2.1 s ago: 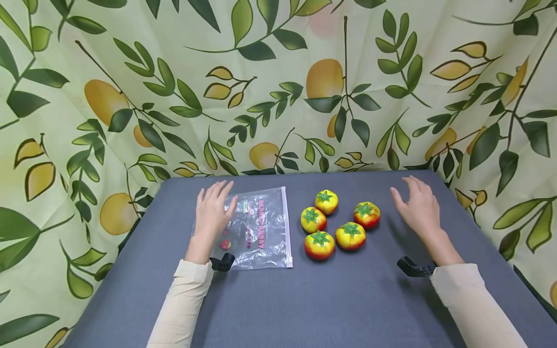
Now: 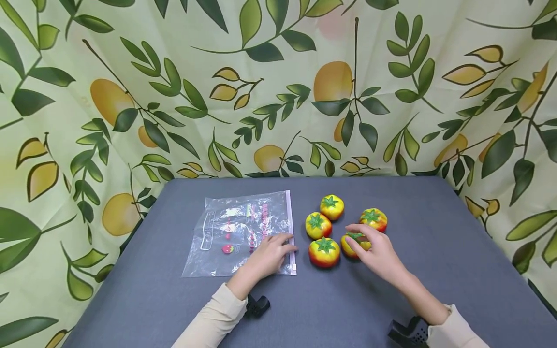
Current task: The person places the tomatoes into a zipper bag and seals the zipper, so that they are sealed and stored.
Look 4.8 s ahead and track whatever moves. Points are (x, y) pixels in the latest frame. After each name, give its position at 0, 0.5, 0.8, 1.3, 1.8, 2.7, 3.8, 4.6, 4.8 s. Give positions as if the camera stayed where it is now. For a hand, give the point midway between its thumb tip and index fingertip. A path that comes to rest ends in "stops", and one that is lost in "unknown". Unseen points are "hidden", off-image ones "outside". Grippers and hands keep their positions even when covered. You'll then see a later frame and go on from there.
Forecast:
left hand: (294, 254) (294, 251) (292, 252) (287, 252) (284, 250) (288, 248) (262, 230) stops
right hand: (350, 238) (340, 240) (335, 241) (320, 243) (311, 242) (294, 235) (299, 236) (301, 231) (301, 230)

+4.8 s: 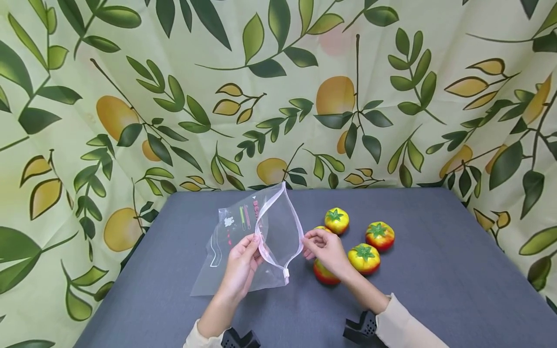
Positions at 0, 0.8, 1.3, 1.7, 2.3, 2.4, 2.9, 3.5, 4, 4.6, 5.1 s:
yellow-red tomato: (328, 272) (328, 272) (328, 272) (328, 272) (327, 271) (325, 272) (324, 274) (324, 274) (325, 269) (324, 259) (321, 254)
right hand: (306, 243) (325, 249) (336, 256) (333, 263) (330, 272) (328, 273) (328, 278) (328, 277) (329, 272) (329, 262) (327, 256)

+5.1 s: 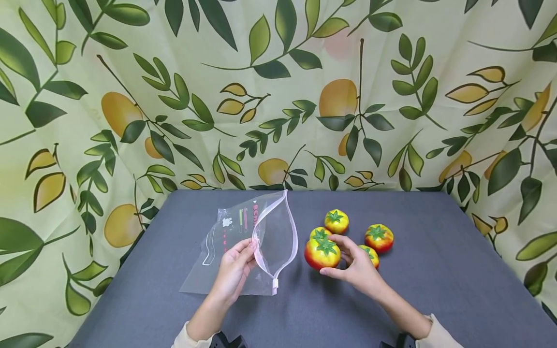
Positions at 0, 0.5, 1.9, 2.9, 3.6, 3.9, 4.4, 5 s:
yellow-red tomato: (322, 253) (317, 251) (298, 242) (262, 250) (261, 252) stops
right hand: (327, 256) (321, 252) (301, 244) (296, 250) (300, 263) (303, 266) (315, 259) (325, 260)

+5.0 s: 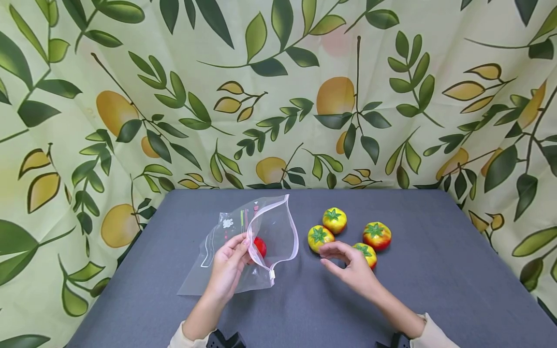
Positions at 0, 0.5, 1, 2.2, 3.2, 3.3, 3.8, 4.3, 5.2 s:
right hand: (323, 259) (335, 257) (349, 255) (365, 254) (362, 262) (362, 262) (361, 262) (362, 262) (359, 257)

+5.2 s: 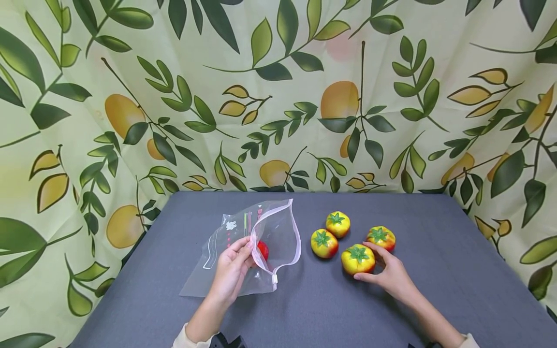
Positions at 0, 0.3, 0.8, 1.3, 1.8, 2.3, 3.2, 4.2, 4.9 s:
yellow-red tomato: (358, 260) (357, 258) (352, 256) (345, 255) (336, 254) (329, 253) (315, 250) (301, 248) (296, 247)
right hand: (363, 261) (361, 259) (356, 258) (349, 258) (341, 255) (334, 256) (319, 251) (304, 249) (300, 247)

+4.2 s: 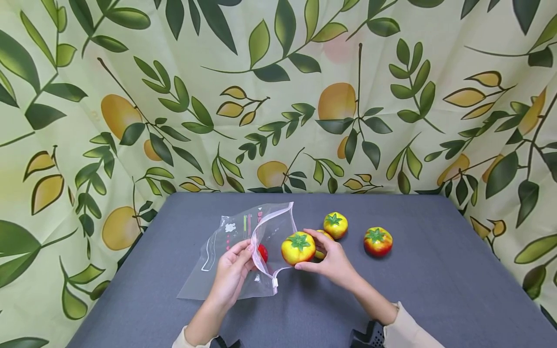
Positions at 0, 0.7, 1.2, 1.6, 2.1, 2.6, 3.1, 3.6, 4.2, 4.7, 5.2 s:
yellow-red tomato: (298, 248) (293, 248) (265, 249) stops
right hand: (302, 250) (298, 248) (301, 250) (306, 253) (320, 249) (332, 247) (340, 247) (354, 243) (380, 245) (396, 244) (388, 244)

